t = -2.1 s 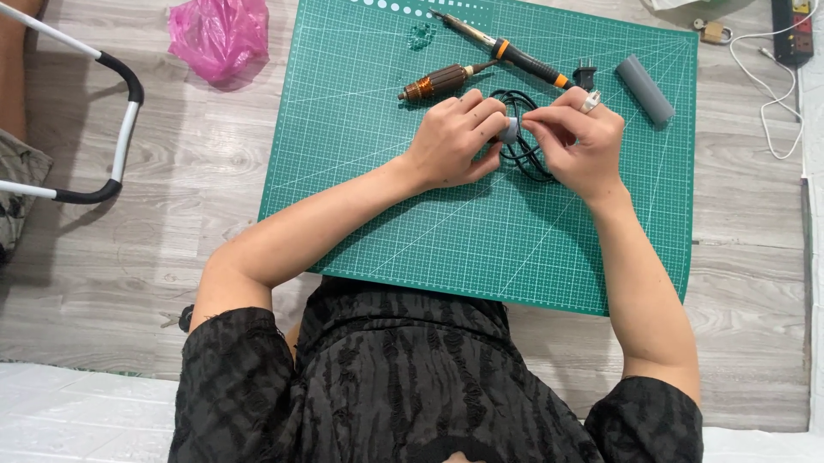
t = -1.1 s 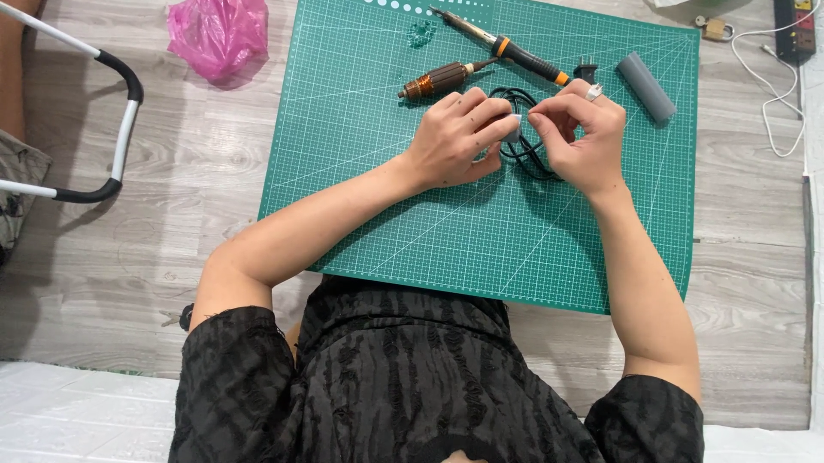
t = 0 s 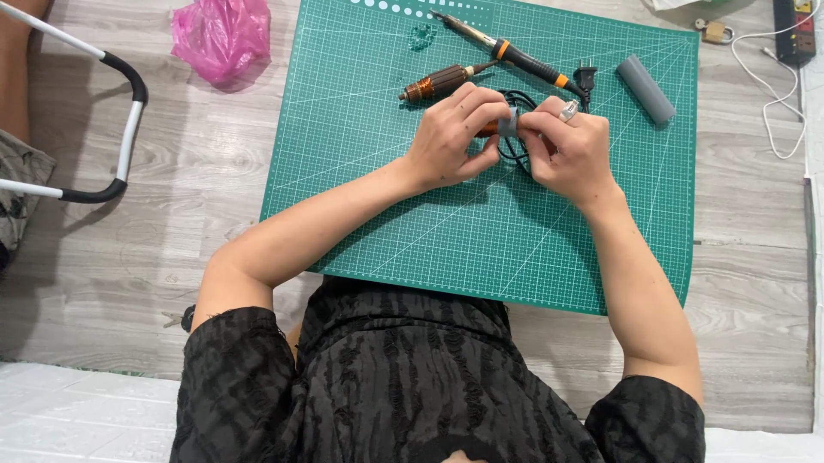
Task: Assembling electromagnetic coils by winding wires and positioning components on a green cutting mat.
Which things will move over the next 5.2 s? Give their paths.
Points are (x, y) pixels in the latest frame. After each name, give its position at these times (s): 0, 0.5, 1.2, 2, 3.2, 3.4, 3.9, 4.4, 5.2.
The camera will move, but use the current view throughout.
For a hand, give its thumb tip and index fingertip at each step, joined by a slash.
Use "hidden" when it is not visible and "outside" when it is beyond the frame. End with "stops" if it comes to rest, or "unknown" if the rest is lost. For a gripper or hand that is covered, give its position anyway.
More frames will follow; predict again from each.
right hand: (526, 120)/(519, 128) (532, 114)/(525, 126) (529, 111)/(527, 100) (523, 118)/(532, 92) (539, 111)/(528, 132) (541, 111)/(531, 106) (530, 122)/(529, 117) (524, 131)/(526, 130) (533, 117)/(524, 121)

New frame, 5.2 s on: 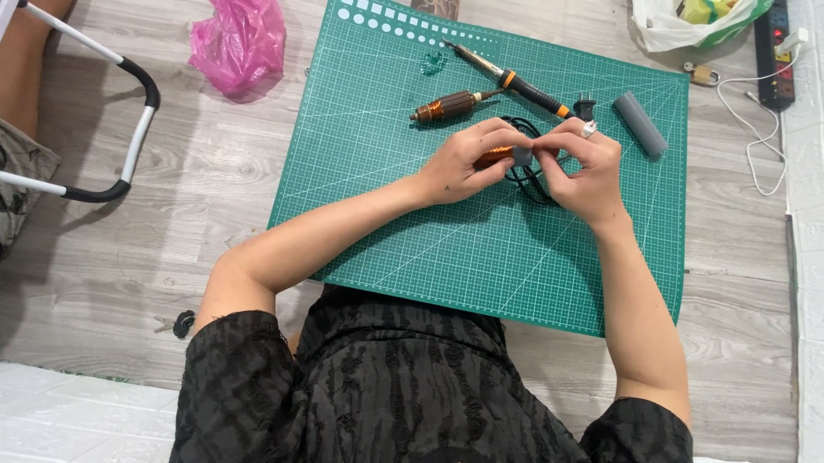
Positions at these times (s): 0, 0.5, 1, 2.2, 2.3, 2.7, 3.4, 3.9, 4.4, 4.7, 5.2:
gray pipe spool of copper wire: (503, 154) (504, 151) (502, 142) (537, 132) (568, 120) (582, 120) stops
brown motor armature with copper windings: (455, 105) (455, 105) (455, 105) (455, 105) (455, 105) (455, 105) (458, 104) (460, 117) (464, 123) stops
left hand: (511, 159)/(536, 144) (517, 151)/(536, 133) (514, 144)/(523, 121) (510, 160)/(515, 110) (508, 164)/(514, 114) (506, 168)/(522, 126) (474, 138)/(481, 91) (477, 142)/(499, 113) (479, 132)/(502, 117) (468, 130)/(496, 111) (465, 127)/(492, 107)
right hand: (539, 142)/(531, 145) (538, 132)/(531, 143) (540, 129)/(532, 132) (551, 143)/(555, 121) (571, 136)/(587, 107) (568, 128)/(601, 118) (563, 129)/(605, 91) (565, 129)/(600, 91) stops

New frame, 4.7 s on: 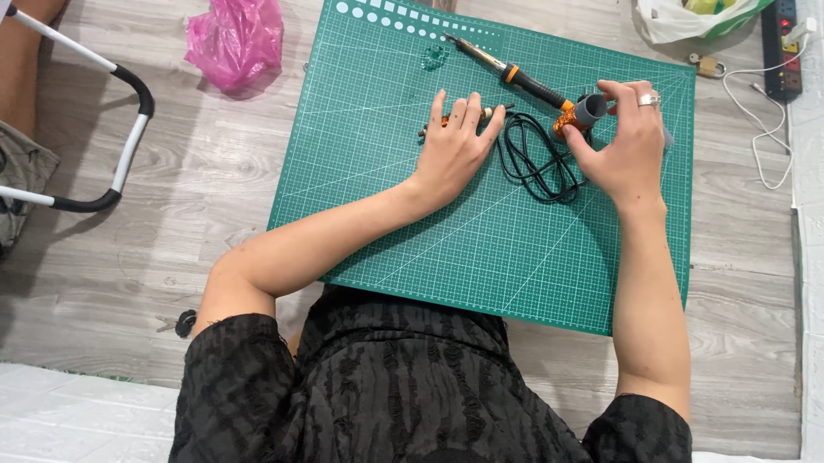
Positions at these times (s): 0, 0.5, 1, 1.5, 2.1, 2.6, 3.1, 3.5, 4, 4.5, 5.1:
brown motor armature with copper windings: (466, 120) (463, 121) (472, 142) (464, 145) (455, 134) (462, 135) (473, 135) (485, 150) (487, 152) stops
left hand: (469, 126)/(498, 106) (467, 123)/(494, 102) (483, 138)/(487, 146) (489, 146)/(466, 82) (473, 155)/(470, 123) (492, 146)/(471, 119) (504, 145)/(481, 119) (513, 167)/(510, 134) (507, 169)/(509, 139) (511, 173)/(506, 142) (508, 174)/(505, 145)
right hand: (569, 126)/(601, 87) (573, 124)/(603, 90) (573, 125)/(601, 91) (570, 127)/(607, 81) (567, 127)/(603, 85) (563, 121)/(581, 95) (552, 127)/(560, 104) (525, 156)/(524, 137) (519, 155)/(516, 149) (518, 158)/(520, 147) (522, 154)/(525, 155)

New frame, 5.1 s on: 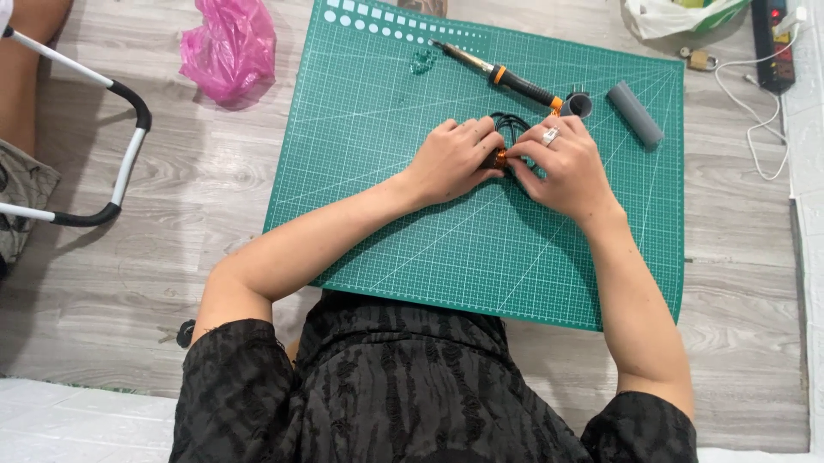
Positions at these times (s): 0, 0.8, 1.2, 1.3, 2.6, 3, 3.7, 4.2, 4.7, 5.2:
brown motor armature with copper windings: (479, 158) (476, 158) (477, 160) (476, 160) (465, 157) (462, 154) (458, 152) (451, 143) (481, 127) (481, 138)
left hand: (499, 175)/(494, 146) (500, 173)/(493, 148) (499, 173)/(493, 148) (498, 173)/(493, 148) (471, 172)/(479, 159) (476, 150)/(468, 140) (478, 167)/(464, 158) (445, 159)/(443, 120) (484, 129)/(495, 135) (495, 152)/(497, 146)
right hand: (510, 154)/(513, 155) (510, 157)/(514, 156) (513, 153)/(515, 153) (514, 152)/(515, 152) (600, 106)/(592, 105) (583, 114)/(574, 113) (588, 114)/(582, 114) (559, 115)/(554, 121) (548, 120)/(537, 112) (521, 138)/(530, 114)

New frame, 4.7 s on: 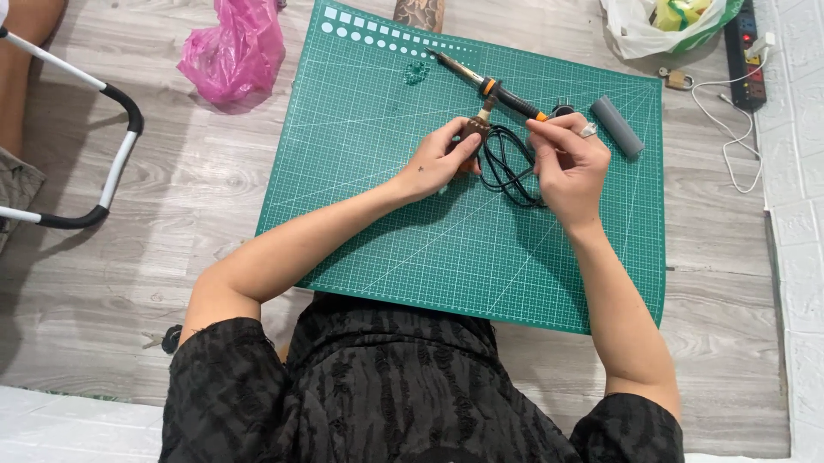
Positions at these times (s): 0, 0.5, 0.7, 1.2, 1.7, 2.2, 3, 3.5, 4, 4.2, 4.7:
brown motor armature with copper windings: (472, 135) (473, 146) (475, 154) (471, 155) (470, 153) stops
left hand: (476, 136)/(485, 143) (486, 159)/(488, 154) (499, 163)/(493, 159) (495, 151)/(492, 166) stops
right hand: (536, 129)/(526, 121) (510, 146)/(519, 123) (503, 151)/(512, 130) (498, 158)/(501, 140) (500, 165)/(499, 155) stops

